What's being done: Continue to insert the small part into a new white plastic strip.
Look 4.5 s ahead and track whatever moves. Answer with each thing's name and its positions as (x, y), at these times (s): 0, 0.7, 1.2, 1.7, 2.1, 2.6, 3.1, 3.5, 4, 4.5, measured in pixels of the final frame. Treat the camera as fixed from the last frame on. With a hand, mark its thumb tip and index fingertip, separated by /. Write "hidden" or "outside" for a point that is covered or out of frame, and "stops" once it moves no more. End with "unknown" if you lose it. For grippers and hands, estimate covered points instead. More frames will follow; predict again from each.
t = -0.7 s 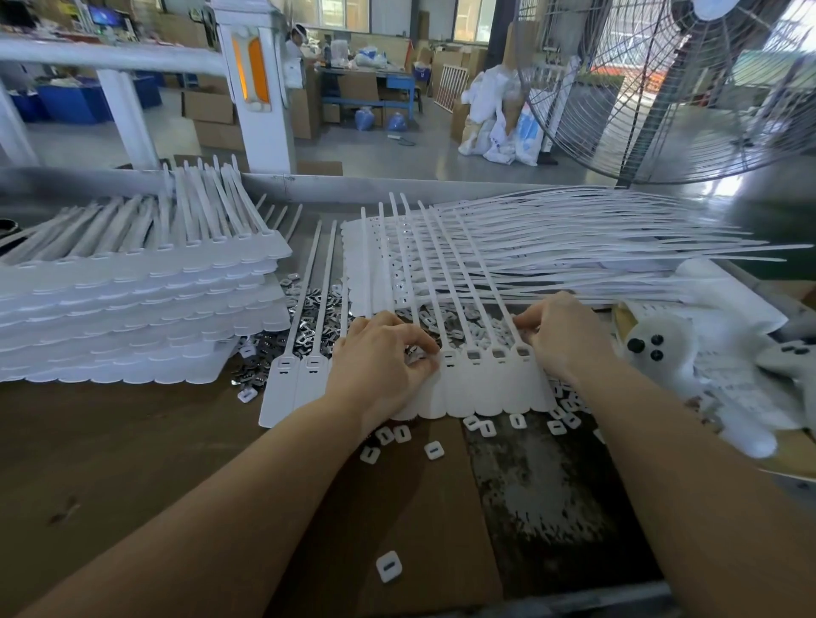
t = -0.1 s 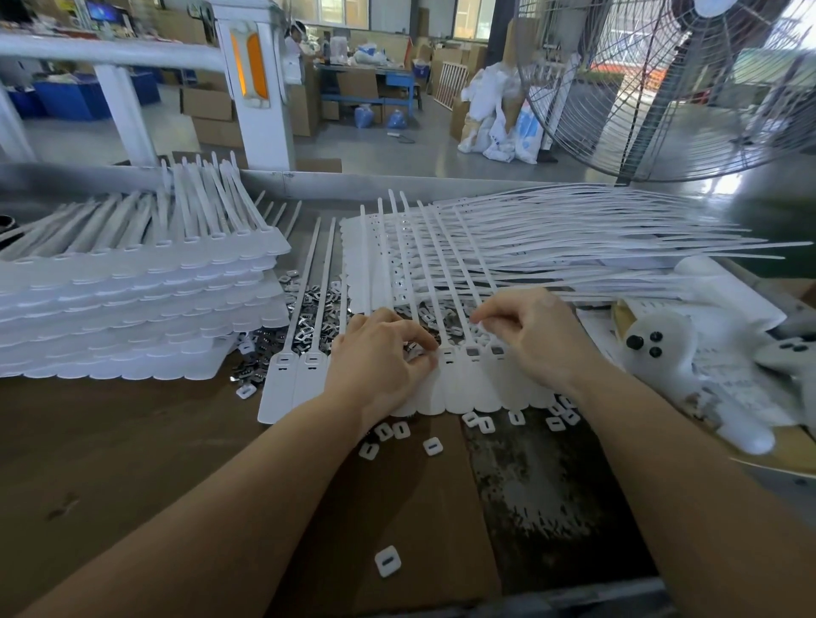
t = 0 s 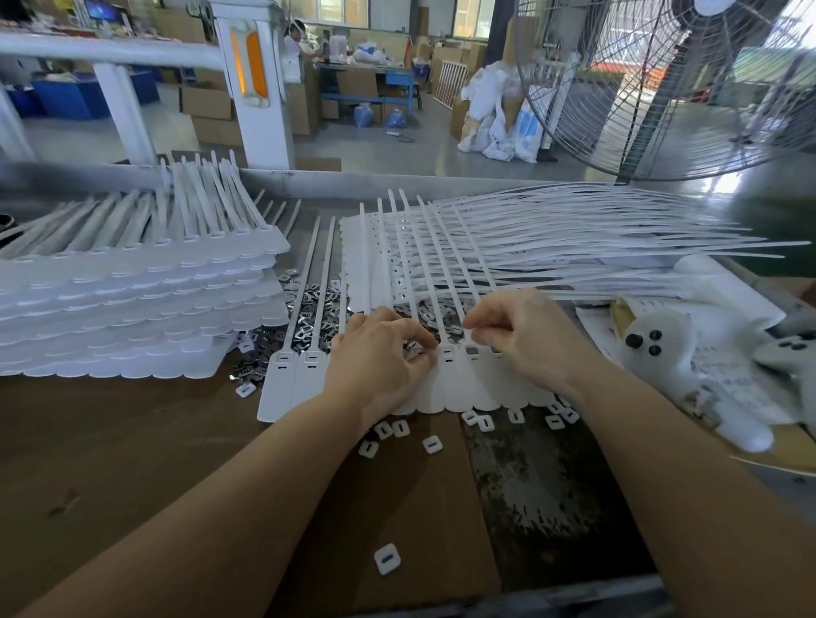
small white slotted plastic insert: (468, 334) (467, 349) stops
right hand: (471, 329)/(458, 322) (464, 343)/(454, 341) (465, 344)/(463, 336) (542, 335)/(521, 331) (539, 324)/(526, 317) (498, 330)/(493, 332) (490, 340)/(485, 341) (485, 344)/(495, 333) (536, 329)/(521, 323) (527, 322)/(521, 322)

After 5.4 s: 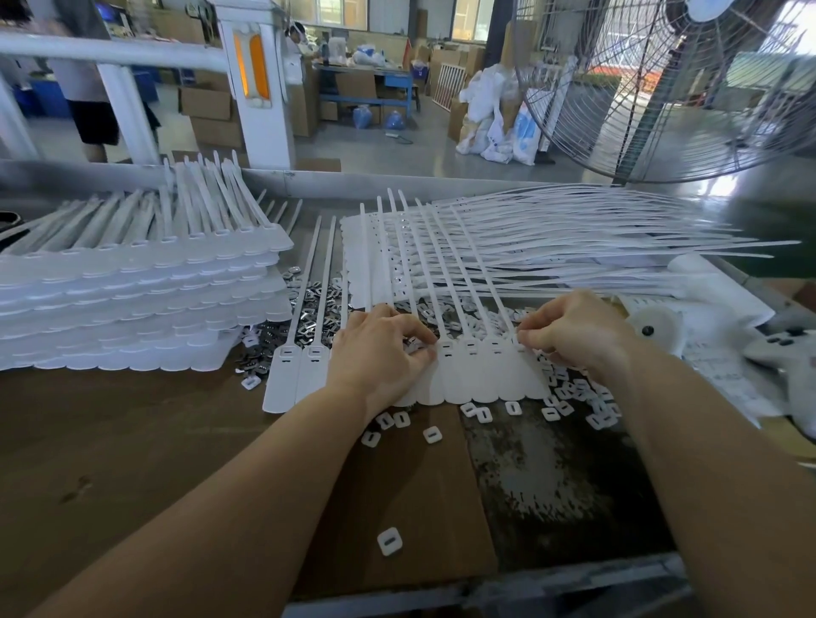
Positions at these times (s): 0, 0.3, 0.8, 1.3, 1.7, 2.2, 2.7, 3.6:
right hand: (516, 334)/(515, 333) (513, 340)/(513, 336) (520, 325)/(513, 327) (526, 322)/(513, 322) (527, 337)/(519, 340) (526, 345)/(523, 345) (519, 348)/(529, 343) (547, 338)/(527, 343)

